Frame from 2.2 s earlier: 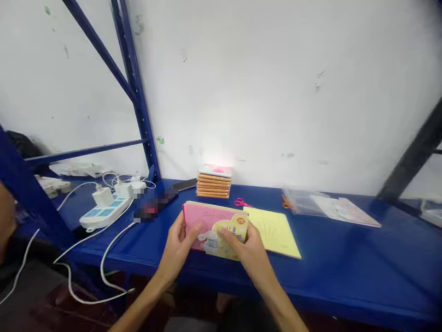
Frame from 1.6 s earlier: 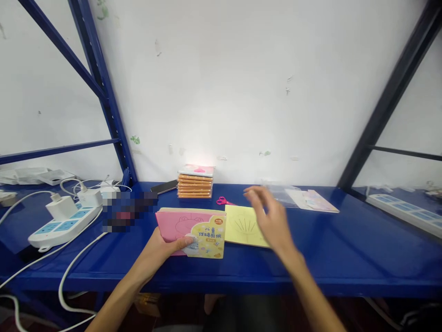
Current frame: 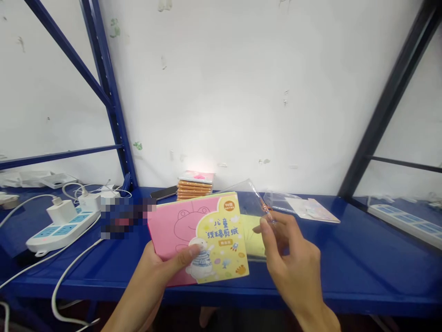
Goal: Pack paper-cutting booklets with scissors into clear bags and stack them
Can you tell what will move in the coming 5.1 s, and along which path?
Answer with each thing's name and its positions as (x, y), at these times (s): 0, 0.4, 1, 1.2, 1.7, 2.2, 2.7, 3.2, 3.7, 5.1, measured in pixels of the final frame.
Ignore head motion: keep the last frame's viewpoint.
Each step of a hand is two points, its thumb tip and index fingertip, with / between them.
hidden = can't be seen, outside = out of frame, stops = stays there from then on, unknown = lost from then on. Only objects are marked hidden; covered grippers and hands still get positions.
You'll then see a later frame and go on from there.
pink paper booklet with yellow cover: (199, 240) (180, 226) (185, 230) (188, 231) (190, 234) (191, 240) (191, 243) (190, 245) (191, 249) (187, 232)
clear plastic bag: (253, 217) (262, 222) (258, 221) (260, 220) (261, 223) (261, 230) (264, 231) (264, 234) (268, 237) (260, 228)
left hand: (202, 241)/(194, 216) (184, 228)/(180, 210) (184, 231)/(183, 212) (185, 230)/(186, 213) (182, 232)/(184, 215) (186, 235)/(191, 222) (187, 237)/(193, 226) (187, 238)/(194, 224) (189, 241)/(195, 226) (185, 231)/(184, 212)
right hand: (266, 223)/(265, 221) (292, 219)/(288, 222) (281, 214)/(273, 218) (282, 215)/(275, 217) (288, 217)/(277, 217) (291, 217)/(279, 216) (294, 217)/(280, 216) (296, 216)/(280, 216) (301, 215)/(286, 215) (286, 218)/(276, 224)

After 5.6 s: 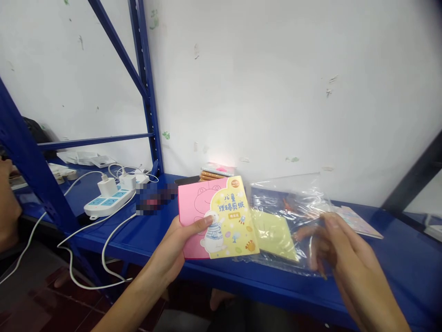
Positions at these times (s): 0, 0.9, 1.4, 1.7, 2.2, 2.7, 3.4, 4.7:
pink paper booklet with yellow cover: (217, 219) (219, 225) (220, 228) (220, 228) (221, 234) (216, 217) (230, 212) (204, 213)
clear plastic bag: (292, 232) (296, 243) (297, 241) (299, 240) (295, 245) (293, 223) (239, 252) (205, 223)
left hand: (215, 217)/(208, 201) (222, 225)/(219, 208) (223, 225)/(220, 208) (222, 224)/(221, 208) (224, 229)/(225, 213) (215, 224)/(208, 210) (202, 220)/(166, 176) (192, 197)/(189, 192)

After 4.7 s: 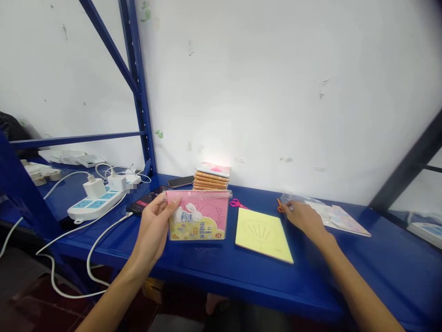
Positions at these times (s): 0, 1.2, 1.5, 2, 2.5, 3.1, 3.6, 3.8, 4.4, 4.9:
pink paper booklet with yellow cover: (198, 216) (204, 221) (204, 222) (203, 220) (201, 220) (199, 219) (201, 227) (202, 240) (202, 249) (202, 249)
clear plastic bag: (198, 227) (204, 230) (204, 231) (203, 229) (200, 230) (198, 229) (201, 229) (202, 240) (202, 249) (202, 249)
orange scissors: (281, 207) hidden hidden (220, 215) (214, 200) (200, 227) (201, 233) (202, 244) (203, 249) (203, 248)
left hand: (185, 200)/(182, 195) (189, 201)/(193, 202) (188, 201)/(192, 200) (188, 200)/(192, 199) (188, 200)/(193, 196) (191, 204)/(194, 195) (192, 207)/(193, 200) (195, 215)/(196, 214) (200, 227)/(202, 211) (202, 227)/(204, 226)
right hand: (284, 206)/(286, 211) (260, 204)/(267, 206) (261, 189)/(265, 194) (214, 216)/(211, 214) (213, 199)/(208, 203) (212, 199)/(205, 193) (223, 204)/(221, 197) (222, 212)/(220, 208) (223, 220)/(219, 220) (226, 227)/(219, 226)

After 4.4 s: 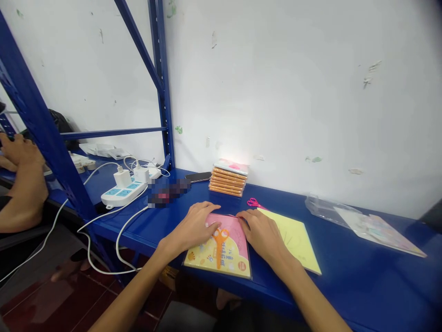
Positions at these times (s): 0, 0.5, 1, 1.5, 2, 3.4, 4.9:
pink paper booklet with yellow cover: (220, 244) (220, 245) (220, 246) (219, 245) (220, 245) hidden (275, 192)
clear plastic bag: (220, 244) (220, 245) (220, 246) (219, 245) (220, 245) hidden (275, 192)
orange scissors: (220, 244) (220, 244) (220, 248) (219, 244) (220, 243) hidden (274, 192)
left hand: (218, 222)/(220, 207) (220, 223)/(222, 222) (224, 228)/(227, 224) (207, 218)/(211, 220) (222, 223)/(227, 219) (209, 206)/(211, 217) (221, 213)/(220, 222)
right hand: (242, 218)/(237, 217) (245, 225)/(238, 223) (240, 225)/(229, 223) (243, 225)/(233, 224) (256, 255)/(265, 297) unknown

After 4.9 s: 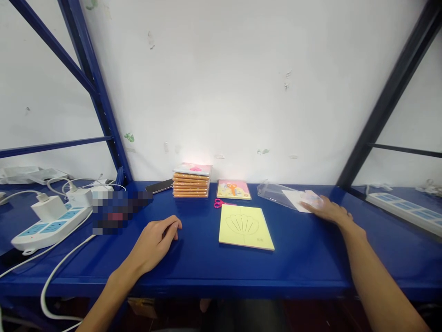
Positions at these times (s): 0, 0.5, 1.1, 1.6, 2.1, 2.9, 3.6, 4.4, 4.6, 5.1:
yellow paper stack: (244, 226) (244, 226) (244, 226) (244, 226) (247, 225) (246, 225) (249, 218) (255, 215) (259, 210) (268, 219)
pastel pink booklet cover: (309, 200) (342, 208) (312, 232) (298, 231) (296, 235) (308, 233) (306, 231) (288, 228) (282, 223) (286, 229)
left hand: (179, 221)/(181, 231) (181, 222)/(183, 230) (228, 222)/(225, 207) (237, 207)/(239, 203) (258, 220)/(259, 207) (254, 220)/(258, 209) (254, 207)/(256, 207) (269, 201)/(267, 195) (274, 195)/(277, 184) (288, 214)/(297, 205)
right hand: (302, 200)/(319, 196) (342, 205)/(359, 194) (336, 221)/(335, 221) (318, 217)/(316, 216) (305, 254)/(302, 218) (328, 235)/(319, 228) (328, 228)/(314, 219) (299, 222)/(288, 215) (289, 225)/(279, 215) (284, 237)/(279, 226)

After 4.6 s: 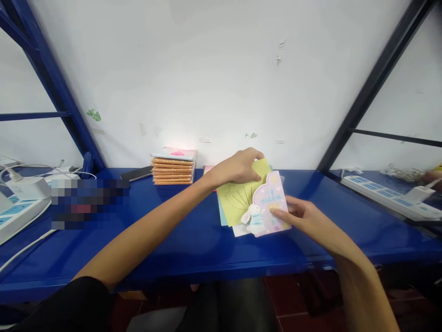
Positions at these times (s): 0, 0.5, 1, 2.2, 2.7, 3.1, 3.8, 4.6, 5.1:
yellow paper stack: (242, 196) (252, 205) (251, 204) (254, 206) stops
left hand: (259, 180)/(263, 168) (273, 199)/(281, 189) (274, 198)/(276, 194) (270, 210)/(260, 197) (265, 208)/(256, 194) (264, 203)/(251, 195) (244, 202)/(238, 196) (260, 206)/(252, 195) (259, 207)/(252, 197)
right hand: (273, 210)/(263, 200) (267, 221)/(263, 211) (266, 216)/(262, 205) (278, 196)/(277, 178) (286, 182)/(279, 180) (267, 190)/(271, 183) (264, 192)/(267, 188) (294, 178)/(275, 184) (276, 172)/(277, 174)

